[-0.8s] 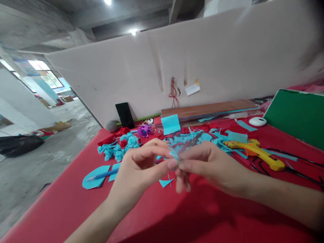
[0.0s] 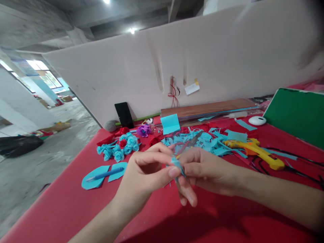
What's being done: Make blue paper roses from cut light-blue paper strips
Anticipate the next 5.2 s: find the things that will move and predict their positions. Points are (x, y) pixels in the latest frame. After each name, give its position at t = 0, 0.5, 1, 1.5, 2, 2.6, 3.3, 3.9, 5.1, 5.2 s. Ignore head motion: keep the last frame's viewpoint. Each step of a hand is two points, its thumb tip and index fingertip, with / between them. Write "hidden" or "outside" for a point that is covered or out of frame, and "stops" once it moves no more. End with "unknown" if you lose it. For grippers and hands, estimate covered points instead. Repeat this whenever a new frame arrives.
light-blue paper rose bud: (178, 166) (175, 161) (175, 154) (194, 170) (189, 171) (188, 169) (177, 155) (176, 148) (179, 159) (178, 164)
light-blue paper petal: hidden hidden hidden (169, 151) (178, 164) (182, 162) (174, 150) (173, 144) (177, 154) (175, 158)
left hand: (183, 169)/(180, 169) (175, 163)/(177, 163) (174, 159)/(176, 162) (168, 158)/(171, 143) (181, 171)/(173, 150) (181, 172)/(193, 167) (176, 164)/(185, 155) (174, 158)/(180, 147) (170, 164)/(186, 162) (172, 168)/(187, 170)
right hand: (182, 168)/(185, 188) (178, 169)/(175, 181) (182, 167)/(180, 174) (195, 163)/(182, 167) (194, 166)/(186, 170) (192, 167)/(189, 173) (183, 160)/(181, 167) (182, 156)/(176, 152) (184, 165)/(179, 167) (184, 169)/(179, 173)

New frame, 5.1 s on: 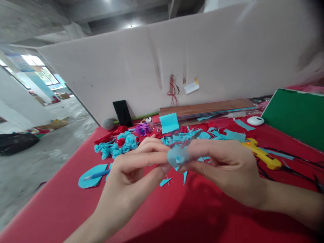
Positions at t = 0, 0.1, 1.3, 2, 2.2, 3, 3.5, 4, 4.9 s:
light-blue paper rose bud: (179, 159) (177, 163) (174, 177) (170, 165) (171, 164) (187, 191) (188, 178) (181, 188) (177, 188)
light-blue paper petal: (176, 153) (174, 158) (172, 172) hidden hidden hidden hidden hidden hidden
left hand: (169, 164)/(186, 162) (171, 168)/(187, 170) (179, 184)/(185, 184) (175, 170)/(177, 176) (175, 167)/(177, 177) (187, 194)/(189, 194) (178, 176)/(186, 184) (178, 183)/(182, 189) (167, 183)/(182, 186)
right hand: (183, 165)/(179, 167) (183, 169)/(178, 174) (180, 189)/(180, 195) (179, 184)/(170, 179) (176, 181)/(171, 180) (193, 184)/(181, 187) (195, 173)/(181, 177) (192, 180)/(185, 194) (193, 180)/(191, 191)

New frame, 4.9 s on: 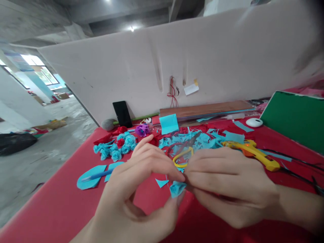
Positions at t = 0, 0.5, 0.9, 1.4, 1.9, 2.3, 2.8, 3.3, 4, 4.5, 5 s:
light-blue paper rose bud: (177, 189) (174, 191) (175, 185) (178, 175) (170, 173) (170, 175) (182, 170) (183, 181) (185, 191) (184, 193) (183, 181)
left hand: (167, 184)/(182, 187) (165, 183)/(181, 193) (166, 180)/(176, 193) (162, 175)/(175, 186) (163, 172)/(177, 174) (164, 175)/(176, 169) (172, 181)/(178, 168) (165, 171)/(181, 186) (181, 197)/(179, 207) (182, 190)/(178, 197) (178, 168)/(177, 179)
right hand: (193, 181)/(191, 192) (194, 181)/(192, 194) (192, 178)/(188, 185) (189, 173)/(186, 181) (187, 169)/(184, 172) (179, 172)/(178, 175) (185, 166)/(180, 167) (184, 175)/(180, 176) (187, 192)/(182, 193) (187, 185)/(182, 189) (187, 178)/(188, 184)

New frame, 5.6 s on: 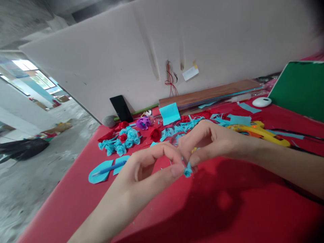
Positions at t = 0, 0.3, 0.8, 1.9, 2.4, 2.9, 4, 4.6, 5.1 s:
light-blue paper rose bud: (188, 171) (190, 170) (187, 172) (161, 171) (161, 169) (162, 167) stops
left hand: (184, 164)/(180, 176) (182, 161)/(182, 173) (183, 158)/(191, 167) (139, 160)/(140, 157) (141, 157)/(141, 153) (142, 157)/(141, 153) (142, 156)/(140, 156) (141, 156)/(142, 159) (141, 156)/(143, 158)
right hand: (189, 167)/(188, 171) (191, 167)/(191, 172) (191, 164)/(185, 170) (164, 169)/(166, 172) (163, 166)/(163, 170) stops

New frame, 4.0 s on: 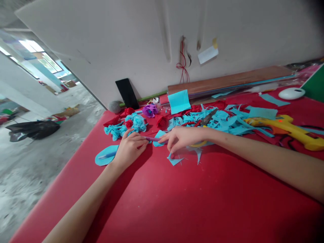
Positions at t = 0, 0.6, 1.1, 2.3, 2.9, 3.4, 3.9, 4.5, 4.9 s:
left hand: (148, 144)/(146, 143) (147, 143)/(149, 146) (147, 143)/(149, 146) (147, 141)/(147, 140) (148, 140)/(145, 140) (147, 139)/(145, 136) (149, 141)/(147, 139) (149, 141)/(148, 138) (146, 137)/(145, 135)

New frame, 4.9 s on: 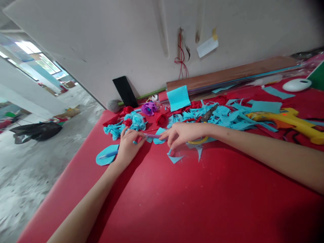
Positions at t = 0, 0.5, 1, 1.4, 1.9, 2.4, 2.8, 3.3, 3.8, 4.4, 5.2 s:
light-blue paper rose bud: (170, 153) (170, 152) (156, 139) (149, 124) hidden hidden hidden hidden hidden hidden hidden
light-blue paper petal: (149, 139) (144, 137) (144, 133) (140, 135) hidden hidden hidden hidden hidden hidden hidden
left hand: (145, 136)/(144, 134) (145, 135)/(146, 135) (145, 133)/(145, 134) (135, 136)/(144, 136) unknown
right hand: (172, 151)/(171, 153) (173, 150)/(171, 154) (159, 136)/(156, 140) (146, 126)/(146, 133) unknown

